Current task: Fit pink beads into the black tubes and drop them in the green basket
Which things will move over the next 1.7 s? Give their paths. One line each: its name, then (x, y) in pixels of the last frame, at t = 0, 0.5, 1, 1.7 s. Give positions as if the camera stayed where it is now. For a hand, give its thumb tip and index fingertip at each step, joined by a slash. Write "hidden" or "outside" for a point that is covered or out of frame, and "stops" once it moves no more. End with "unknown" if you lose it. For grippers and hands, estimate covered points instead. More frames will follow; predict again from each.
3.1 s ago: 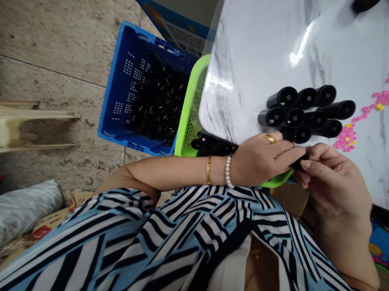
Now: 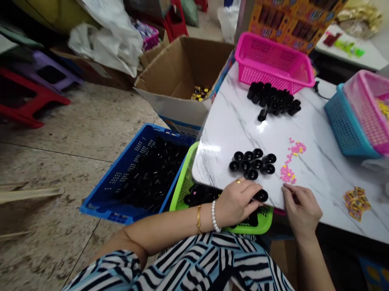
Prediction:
right hand: (286, 187)/(287, 183) (303, 196)/(302, 192) (287, 184)/(285, 185) (296, 183)/(296, 184)

